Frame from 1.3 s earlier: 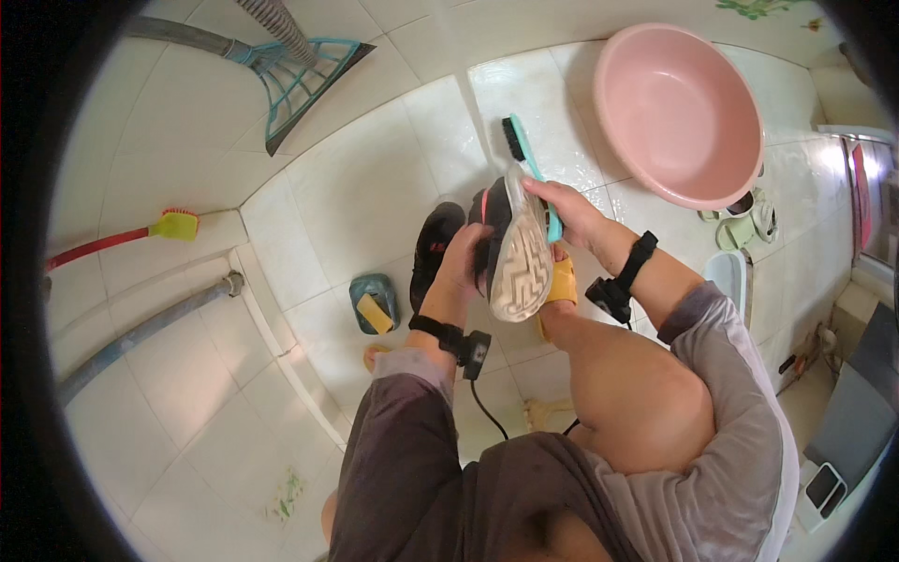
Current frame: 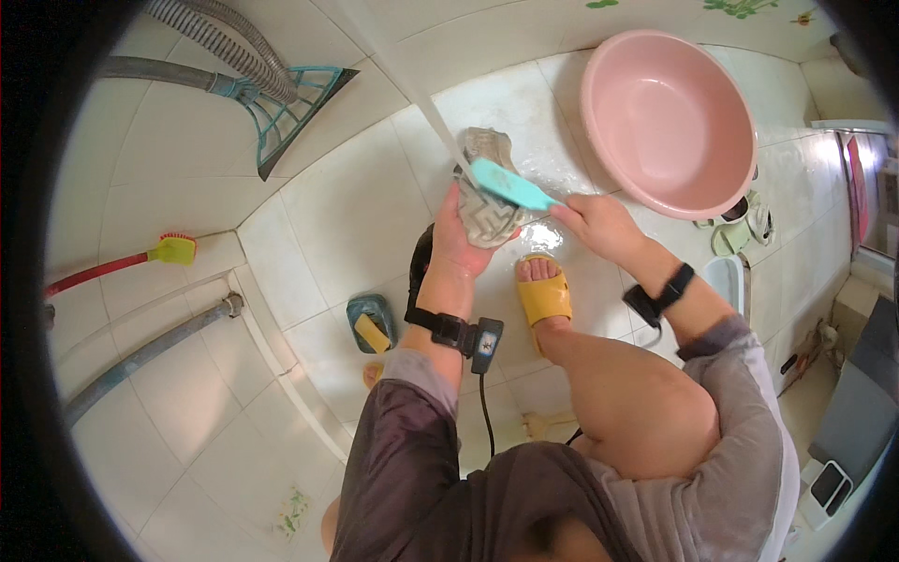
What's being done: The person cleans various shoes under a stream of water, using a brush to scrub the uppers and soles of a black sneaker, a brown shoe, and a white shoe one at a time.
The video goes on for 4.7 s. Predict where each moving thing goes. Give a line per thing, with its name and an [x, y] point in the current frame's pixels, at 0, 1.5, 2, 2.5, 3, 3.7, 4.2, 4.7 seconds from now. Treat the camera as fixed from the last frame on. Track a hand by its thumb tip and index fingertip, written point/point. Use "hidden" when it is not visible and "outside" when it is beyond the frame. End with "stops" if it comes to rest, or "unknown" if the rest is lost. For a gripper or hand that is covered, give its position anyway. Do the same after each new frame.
teal scrub brush: [523, 191] [515, 213] [516, 194] [514, 215] [520, 200] [505, 213] [529, 185] [537, 185]
black sneaker with white sole: [487, 190] [466, 186] [478, 202] [474, 209] [468, 197] [486, 200] [491, 242] [485, 236]
left hand: [455, 183]/[487, 177] [434, 194]/[461, 174] [442, 201]/[469, 185] [436, 212]/[465, 197] [438, 189]/[467, 175] [444, 211]/[471, 202] [474, 248]/[480, 237] [467, 246]/[471, 235]

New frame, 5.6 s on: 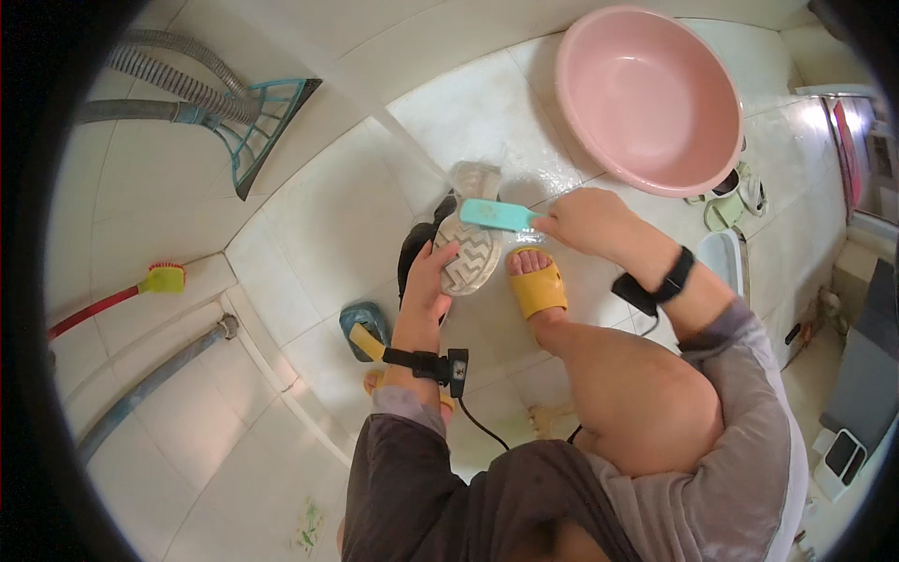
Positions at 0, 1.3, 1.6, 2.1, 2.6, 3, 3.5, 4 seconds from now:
teal scrub brush: [508, 218] [502, 172] [494, 191] [534, 186] [758, 171] [746, 156] [793, 186] [739, 110]
black sneaker with white sole: [469, 232] [480, 240] [459, 269] [474, 285] [469, 298] stops
white sneaker with brown sole: [721, 184] [721, 184] [721, 184] [721, 184] [721, 184] [713, 181] [750, 202] [705, 236]
white sneaker with brown sole: [753, 194] [753, 194] [753, 194] [753, 194] [753, 194] [755, 197] [785, 234] [741, 162]
left hand: [451, 244]/[453, 233] [467, 277]/[461, 253] [454, 331]/[441, 292] [474, 311]/[461, 309] [450, 317]/[442, 311] [436, 330]/[430, 328] [474, 309]/[470, 303] [608, 254]/[632, 260]
right hand: [534, 221]/[560, 227] [521, 188]/[529, 196] [502, 213]/[508, 219] [559, 222]/[557, 211] [724, 184]/[740, 202] [723, 177]/[742, 184] [771, 216]/[784, 217] [717, 206]/[751, 175]

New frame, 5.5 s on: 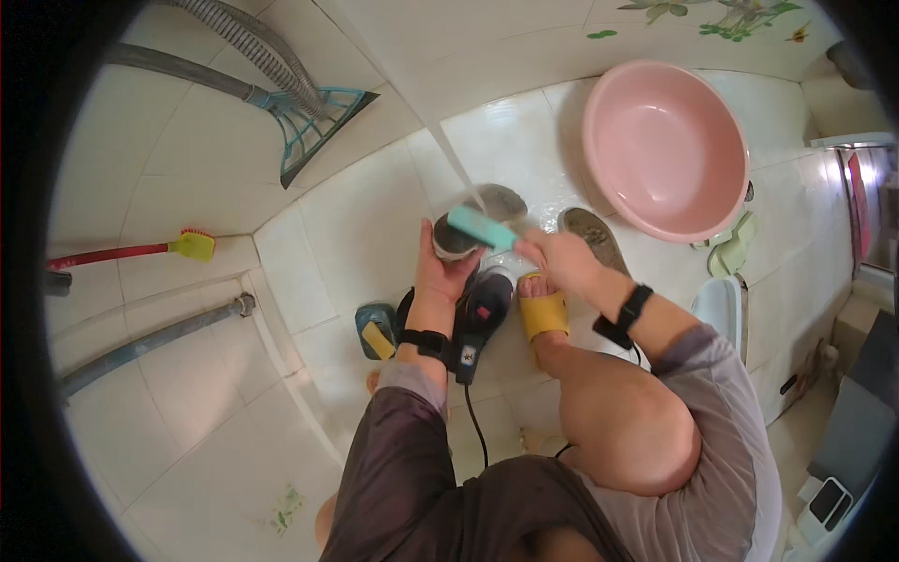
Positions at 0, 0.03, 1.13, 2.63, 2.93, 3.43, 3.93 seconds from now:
teal scrub brush: [492, 233] [499, 220] [528, 197] [521, 226] [543, 214] [536, 200] [487, 252]
white sneaker with brown sole: [475, 222] [479, 221] [483, 238] [479, 236] [476, 234] [482, 230] [479, 223]
left hand: [429, 225]/[455, 218] [428, 224]/[454, 217] [443, 245]/[462, 240] [435, 241]/[455, 240] [431, 236]/[454, 237] [437, 230]/[457, 232] [438, 209]/[459, 212]
right hand: [525, 253]/[535, 256] [524, 239]/[534, 242] [535, 214]/[542, 222] [548, 235]/[553, 241] [546, 237]/[549, 239] [538, 222]/[542, 228] [525, 265]/[528, 263]

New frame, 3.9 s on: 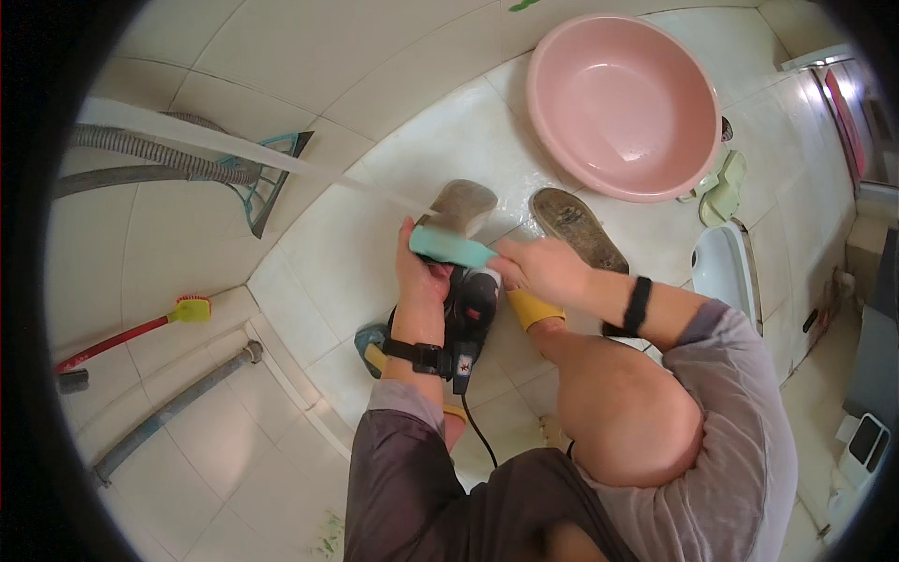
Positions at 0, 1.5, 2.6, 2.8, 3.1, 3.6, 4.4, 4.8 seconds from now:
teal scrub brush: [464, 251] [530, 204] [477, 221] [478, 241] [469, 219] [463, 196] [451, 208] [462, 189]
white sneaker with brown sole: [454, 222] [454, 237] [397, 263] stops
white sneaker with brown sole: [577, 230] [577, 230] [456, 236] [457, 237] [449, 241] [449, 242] [457, 238] [458, 239]
left hand: [409, 218]/[433, 215] [409, 245]/[428, 237] [449, 257]/[471, 249] [445, 263]/[460, 254] [436, 265]/[450, 258] stops
right hand: [504, 258]/[510, 253] [546, 215]/[561, 217] [481, 238]/[499, 244] [502, 242]/[515, 241] [489, 223]/[499, 219] [478, 200]/[494, 204] [466, 206]/[484, 208] [470, 200]/[489, 200]

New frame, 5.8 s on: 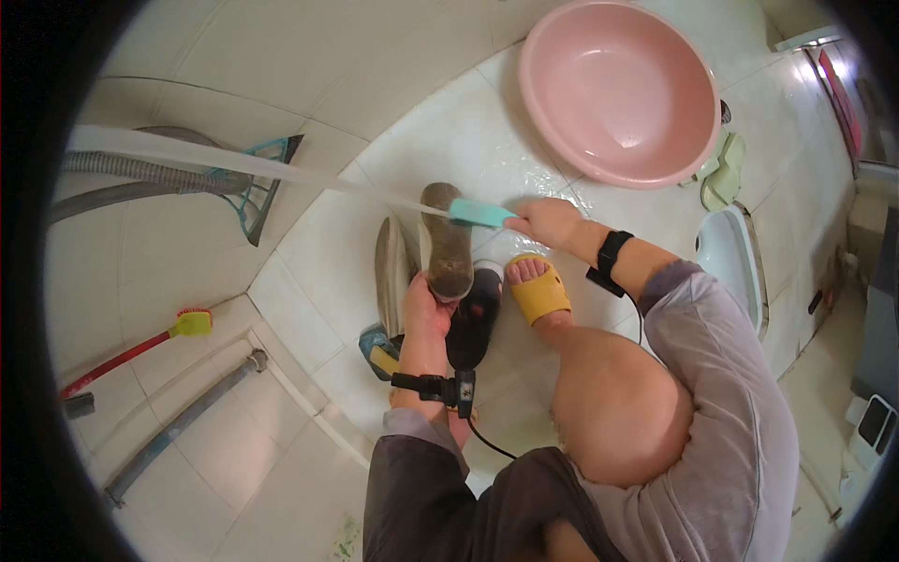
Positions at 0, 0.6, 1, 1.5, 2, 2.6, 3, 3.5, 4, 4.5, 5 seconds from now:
teal scrub brush: [492, 216] [472, 231] [479, 231] [488, 221] [507, 188] [502, 199] [489, 205] [597, 232] [582, 254] [565, 271] [565, 271]
white sneaker with brown sole: [393, 273] [393, 273] [393, 273] [393, 273] [393, 273] [393, 273] [393, 273] [393, 273] [393, 273] [390, 276] [401, 236]
white sneaker with brown sole: [447, 242] [439, 234] [437, 232] [453, 199] [460, 198] [462, 197] [465, 202] [486, 208] [480, 222] [452, 205] [435, 192]
left hand: [423, 265]/[438, 257] [412, 253]/[424, 248] [413, 249]/[424, 243] [416, 206]/[427, 203] [410, 204]/[423, 197] [414, 206]/[426, 199] [428, 221]/[430, 213] [511, 250]/[503, 225] [441, 278]/[417, 256] [384, 305]/[368, 304] [400, 273]/[375, 264]
right hand: [505, 230]/[522, 228] [497, 250]/[511, 246] [497, 244]/[511, 243] [509, 233]/[525, 240] [507, 213]/[514, 215] [504, 221]/[513, 227] [508, 220]/[515, 221] [610, 257]/[622, 253] [593, 249]/[601, 234] [486, 211]/[486, 211] [467, 198]/[469, 180]

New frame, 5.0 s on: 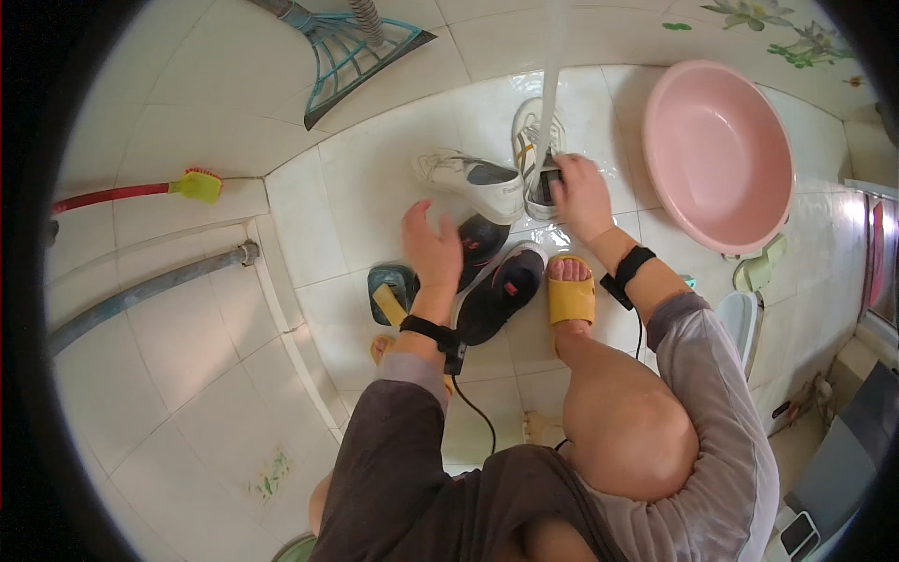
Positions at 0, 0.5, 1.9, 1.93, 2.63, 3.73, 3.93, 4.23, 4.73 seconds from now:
white sneaker with brown sole: [471, 183] [489, 169] [539, 195] [546, 187] [619, 243] hidden hidden hidden hidden
white sneaker with brown sole: [539, 157] [558, 149] [584, 254] [591, 251] [585, 206] hidden hidden hidden hidden
pink plastic basin: [718, 156] [718, 156] [718, 156] [718, 156] [718, 156] [718, 156] [714, 159] [712, 145] [700, 170]
left hand: [453, 218]/[431, 198] [523, 209]/[522, 191] [497, 228]/[507, 228] [500, 232]/[503, 229] [604, 248]/[564, 177] unknown
right hand: [554, 178]/[562, 163] [578, 194]/[577, 192] [579, 204]/[565, 191] [586, 200]/[572, 187] [619, 274]/[601, 235] [706, 248]/[703, 252] [767, 244]/[768, 255] [773, 213]/[766, 225] [741, 247]/[748, 267]

